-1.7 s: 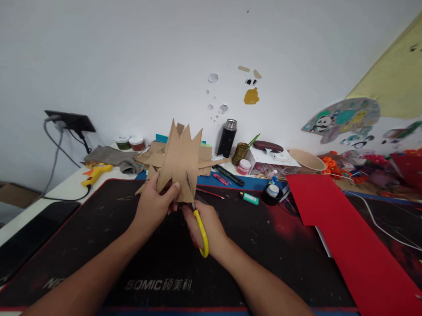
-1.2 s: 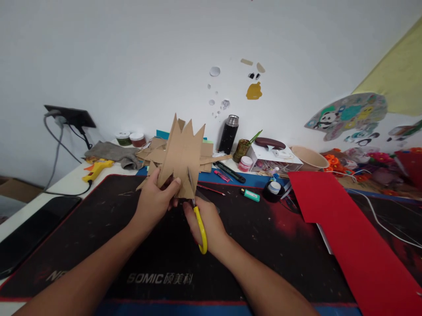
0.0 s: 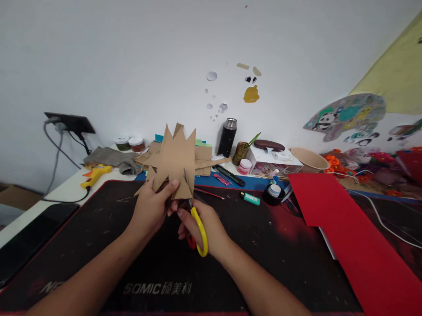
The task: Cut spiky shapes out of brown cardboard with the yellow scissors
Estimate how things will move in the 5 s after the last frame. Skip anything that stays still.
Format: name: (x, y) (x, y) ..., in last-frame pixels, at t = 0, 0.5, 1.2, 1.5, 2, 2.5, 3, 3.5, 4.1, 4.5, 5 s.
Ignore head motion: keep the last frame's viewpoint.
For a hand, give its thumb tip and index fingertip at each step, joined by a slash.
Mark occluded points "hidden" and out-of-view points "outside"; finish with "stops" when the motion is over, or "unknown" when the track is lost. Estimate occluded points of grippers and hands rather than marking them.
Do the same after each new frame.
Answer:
spiky brown cardboard cutout: (177, 163) (178, 161) (178, 162) (178, 162) (176, 160) (182, 162) (183, 166) (184, 166) (184, 167) (184, 168) (186, 164)
left hand: (185, 180)/(172, 183) (185, 182)/(173, 183) (186, 182)/(174, 182) (185, 184)/(174, 182) (184, 184)/(171, 182) (188, 186)/(177, 181) (188, 186)/(179, 179) (188, 187)/(180, 180) (189, 189)/(180, 182) (188, 188)/(180, 181) (186, 182)/(178, 191)

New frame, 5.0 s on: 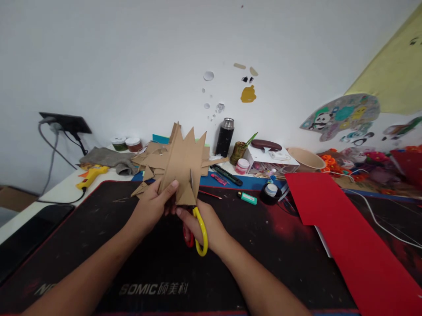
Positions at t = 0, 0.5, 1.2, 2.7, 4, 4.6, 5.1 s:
spiky brown cardboard cutout: (183, 164) (183, 163) hidden (161, 167) (157, 169) (158, 170) (162, 172)
scissors with yellow and red handles: (194, 212) (193, 214) (183, 223) (175, 224) stops
left hand: (183, 182)/(175, 191) (175, 179)/(172, 188) unknown
right hand: (172, 209)/(175, 212) (171, 215)/(176, 214) (166, 228)/(165, 224) (195, 185)/(195, 195) (194, 190)/(198, 201) (193, 190)/(196, 200) (193, 191)/(193, 200)

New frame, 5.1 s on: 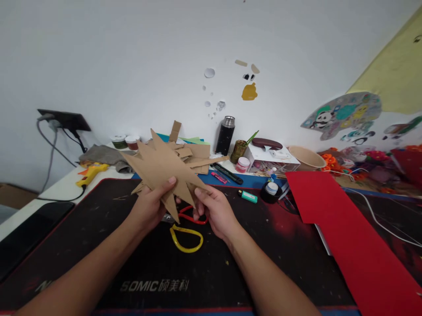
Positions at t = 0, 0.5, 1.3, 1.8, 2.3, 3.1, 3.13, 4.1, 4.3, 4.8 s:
spiky brown cardboard cutout: (162, 169) (160, 168) (161, 170) (160, 168) (161, 169) (133, 159) (136, 160) (166, 174) stops
left hand: (181, 178)/(178, 178) (181, 179)/(177, 176) (179, 178)/(174, 175) (177, 178)/(171, 176) (175, 178)/(170, 175) (141, 163)/(137, 157) (146, 165)/(142, 159) (179, 181)/(178, 182) (177, 182)/(175, 179) (175, 180)/(172, 179)
right hand: (194, 189)/(193, 198) (190, 192)/(194, 199) (186, 192)/(191, 201) (185, 192)/(189, 201) (184, 193)/(186, 200) (193, 188)/(195, 200) (194, 187)/(195, 198) (183, 197)/(184, 204) (181, 195)/(184, 206) (181, 193)/(184, 204)

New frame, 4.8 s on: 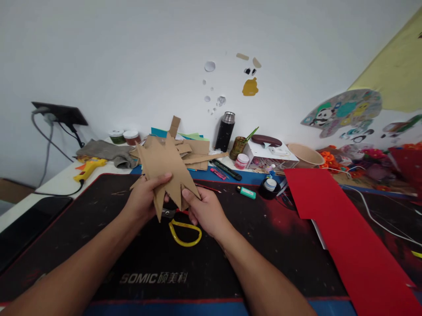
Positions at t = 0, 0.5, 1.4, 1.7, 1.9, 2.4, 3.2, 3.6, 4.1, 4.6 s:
spiky brown cardboard cutout: (164, 169) (165, 169) (160, 166) (164, 168) (165, 169) (154, 163) (134, 157) (131, 154) (132, 155) (135, 157)
scissors with yellow and red handles: (175, 218) (175, 218) (175, 218) (175, 218) (175, 218) (175, 218) (175, 216) (172, 208) (182, 187) (178, 197)
left hand: (174, 176)/(171, 174) (175, 177)/(170, 175) (168, 171)/(167, 172) (171, 174)/(172, 179) (171, 174)/(172, 180) (160, 167)/(158, 164) (143, 159)/(141, 158) (138, 155)/(135, 154) (136, 157)/(139, 151) (145, 161)/(147, 155)
right hand: (180, 188)/(184, 199) (180, 189)/(183, 201) (186, 189)/(183, 200) (184, 191)/(183, 203) (183, 192)/(179, 204) (182, 191)/(185, 200) (182, 227)/(183, 218) (179, 222)/(180, 216) (185, 193)/(185, 192) (175, 204)/(179, 199)

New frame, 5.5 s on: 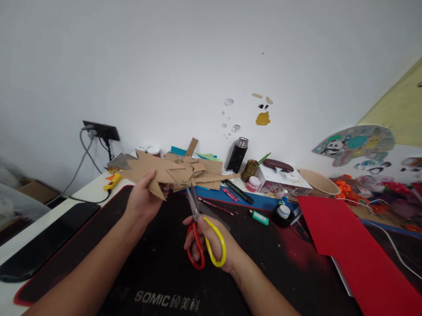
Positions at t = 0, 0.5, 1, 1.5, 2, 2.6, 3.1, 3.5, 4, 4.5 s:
spiky brown cardboard cutout: (156, 171) (160, 173) (171, 174) (175, 178) (177, 179) (177, 180) (176, 180) (176, 180) (178, 180) (160, 170)
scissors with yellow and red handles: (198, 219) (191, 228) (196, 227) (200, 223) (203, 224) (204, 225) (204, 226) stops
left hand: (159, 172)/(161, 167) (164, 174)/(163, 171) (176, 179)/(177, 177) (187, 183)/(182, 182) (190, 185)/(186, 185) (191, 186)/(186, 184) (189, 188)/(185, 186) (190, 188)/(185, 184) (193, 188)/(187, 185) (167, 172)/(161, 170)
right hand: (200, 215)/(184, 224) (190, 236)/(178, 234) (188, 231)/(180, 227) (188, 222)/(185, 223) (187, 221)/(189, 227) (187, 219)/(193, 231) (186, 223)/(193, 231) (186, 225)/(191, 231) (185, 223)/(192, 232) (184, 227)/(191, 235)

